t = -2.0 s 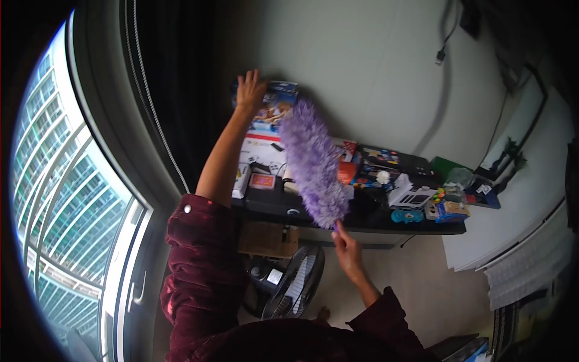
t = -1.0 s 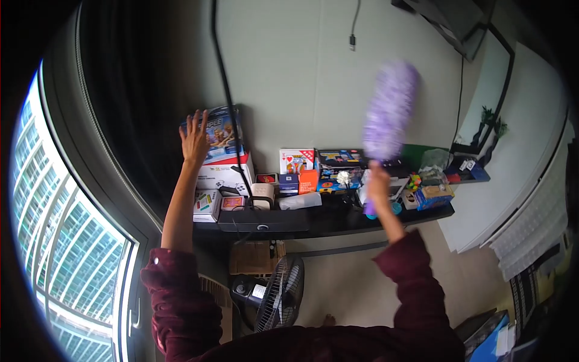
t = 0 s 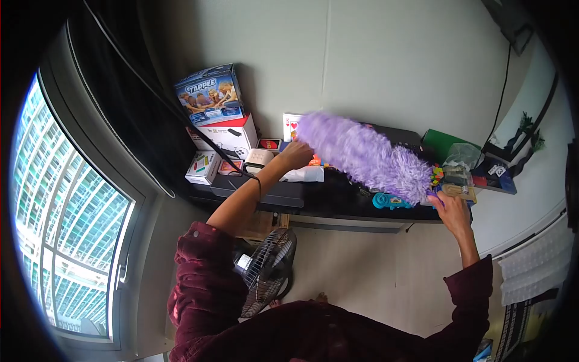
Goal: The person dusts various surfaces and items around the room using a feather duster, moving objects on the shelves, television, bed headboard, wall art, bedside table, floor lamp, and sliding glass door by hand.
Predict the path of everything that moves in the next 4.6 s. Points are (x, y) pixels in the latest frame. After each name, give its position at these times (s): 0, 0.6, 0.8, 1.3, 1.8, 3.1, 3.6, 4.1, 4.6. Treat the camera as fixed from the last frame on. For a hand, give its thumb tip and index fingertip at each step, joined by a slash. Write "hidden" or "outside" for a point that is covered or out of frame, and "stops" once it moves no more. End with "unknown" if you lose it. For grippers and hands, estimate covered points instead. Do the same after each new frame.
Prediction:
purple feather duster: (369, 160) (354, 180) (349, 238) (303, 224) (326, 247) hidden hidden hidden hidden
left hand: (306, 158)/(325, 147) (227, 149)/(229, 137) (156, 193)/(151, 185) (234, 251)/(230, 244) (248, 311)/(226, 296) (525, 309)/(542, 293) unknown
right hand: (432, 196)/(440, 199) (424, 245)/(428, 244) (389, 285)/(397, 288) (361, 262)/(371, 263) (375, 290)/(385, 292) unknown

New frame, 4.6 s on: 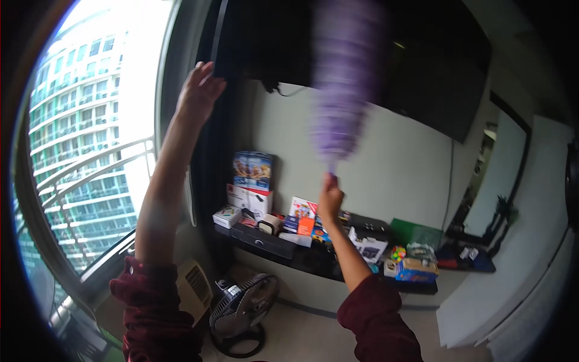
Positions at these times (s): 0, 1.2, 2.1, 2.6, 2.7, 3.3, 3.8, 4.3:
purple feather duster: (346, 81) (488, 90) (423, 217) (255, 306) (234, 327) (298, 361) outside outside
left hand: (193, 67)/(209, 63) (185, 126)/(179, 93) (197, 248)/(197, 237) (228, 319)/(221, 310) (222, 323)/(221, 318) outside/(277, 358) (377, 359)/(375, 357) (456, 320)/(454, 319)
right hand: (331, 173)/(330, 178) (476, 102)/(471, 111) (414, 272)/(412, 277) (301, 353)/(310, 355) outside outside outside outside

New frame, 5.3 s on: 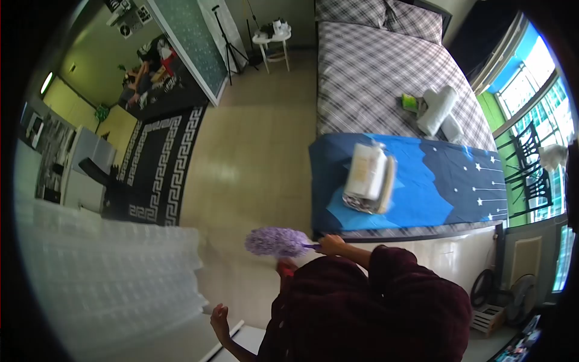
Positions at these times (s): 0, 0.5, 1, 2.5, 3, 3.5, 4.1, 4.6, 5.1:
purple feather duster: (280, 242) (277, 165) (241, 87) outside outside outside outside outside outside
left hand: (225, 307)/(221, 305) (202, 151)/(202, 146) (190, 105)/(189, 105) outside outside outside outside outside outside
right hand: (315, 253)/(323, 248) (289, 192)/(300, 196) (262, 97)/(269, 97) outside outside outside/(429, 1) outside outside outside

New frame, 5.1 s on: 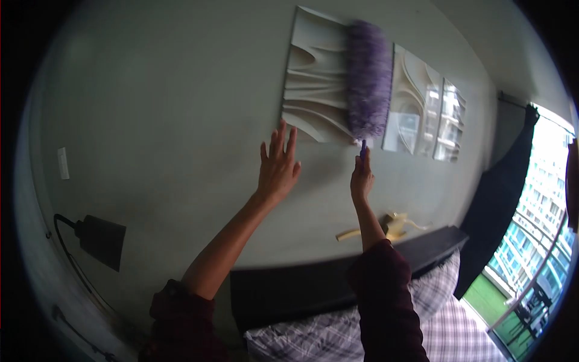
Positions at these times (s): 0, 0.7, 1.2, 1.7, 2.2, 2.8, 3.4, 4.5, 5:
purple feather duster: (368, 83) (326, 103) (423, 123) (447, 123) (445, 172) (390, 101) (318, 142) (134, 285) (106, 285)
left hand: (296, 158)/(292, 126) (289, 169)/(292, 132) unknown
right hand: (354, 159)/(365, 148) (370, 175)/(373, 160) (390, 157)/(403, 150) (435, 154)/(440, 152) (429, 166)/(431, 168) (367, 166)/(379, 156) (293, 194)/(293, 203) outside outside

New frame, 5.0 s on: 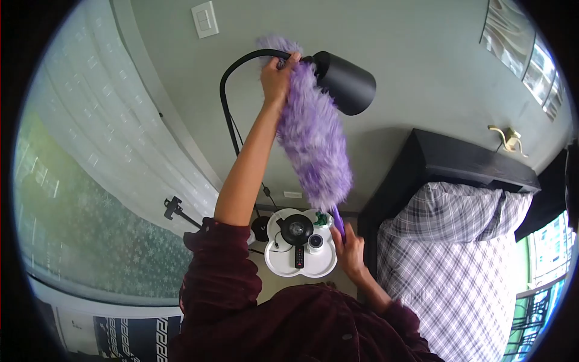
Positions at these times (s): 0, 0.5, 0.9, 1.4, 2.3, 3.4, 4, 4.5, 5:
purple feather duster: (313, 134) (372, 82) (414, 123) (291, 247) (288, 274) (303, 301) (321, 302) (311, 292) (365, 280)
short black cable: (276, 242) (276, 242) (276, 242) hidden hidden (249, 251) (273, 240) stops
black remote control: (299, 257) (299, 257) (299, 257) (299, 257) (299, 257) (299, 257) (300, 254) (283, 251) (281, 251)
left hand: (297, 54)/(295, 56) (313, 55)/(313, 64) (303, 54)/(305, 55) (251, 229)/(246, 227) (276, 250)/(274, 241) (242, 239)/(243, 238) (296, 257)/(293, 249) (282, 262)/(276, 244) (318, 248)/(317, 229)
right hand: (340, 231)/(347, 234) (455, 141)/(463, 144) (450, 187)/(454, 188) (338, 285)/(347, 285) (310, 315)/(318, 315) (323, 339)/(329, 341) (329, 347)/(333, 351) (325, 333)/(327, 338) (355, 325)/(358, 333)

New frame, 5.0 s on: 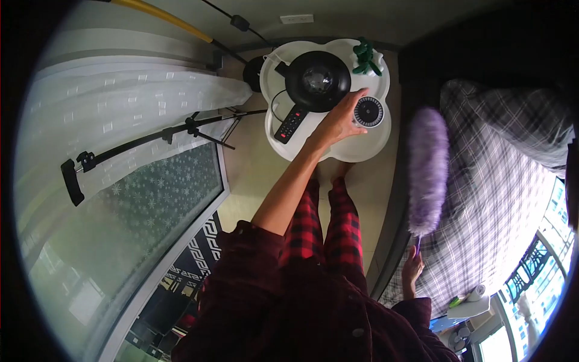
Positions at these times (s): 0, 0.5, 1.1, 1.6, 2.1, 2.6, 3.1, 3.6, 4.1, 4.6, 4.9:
purple feather duster: (428, 174) (377, 172) (403, 159) (415, 168) (407, 172) (403, 164) (400, 161) (408, 134) (400, 77) (439, 76) (403, 141)
white cylindrical device with black vented top: (367, 112) (324, 143) (317, 141) stops
small green plant in white vase: (367, 59) (367, 59) (367, 59) (367, 59) (367, 59) (367, 59) (365, 55) (362, 122) (371, 127) (367, 111) (369, 64)
left hand: (367, 127)/(364, 88) (332, 158)/(323, 126) (327, 155)/(308, 124) (370, 104)/(367, 88) (357, 107)/(363, 92) (386, 92)/(391, 88) (375, 68)/(377, 59) (363, 137)/(368, 122) (363, 144)/(370, 135) (366, 119)/(369, 112) (369, 82)/(373, 71)
right hand: (408, 249)/(408, 258) (389, 249)/(395, 256) (405, 237)/(410, 245) (413, 250)/(415, 256) (414, 248)/(414, 256) (411, 241)/(411, 249) (407, 238)/(406, 246) (420, 222)/(420, 230) (440, 147)/(449, 153) (446, 157)/(447, 161) (414, 221)/(416, 229)

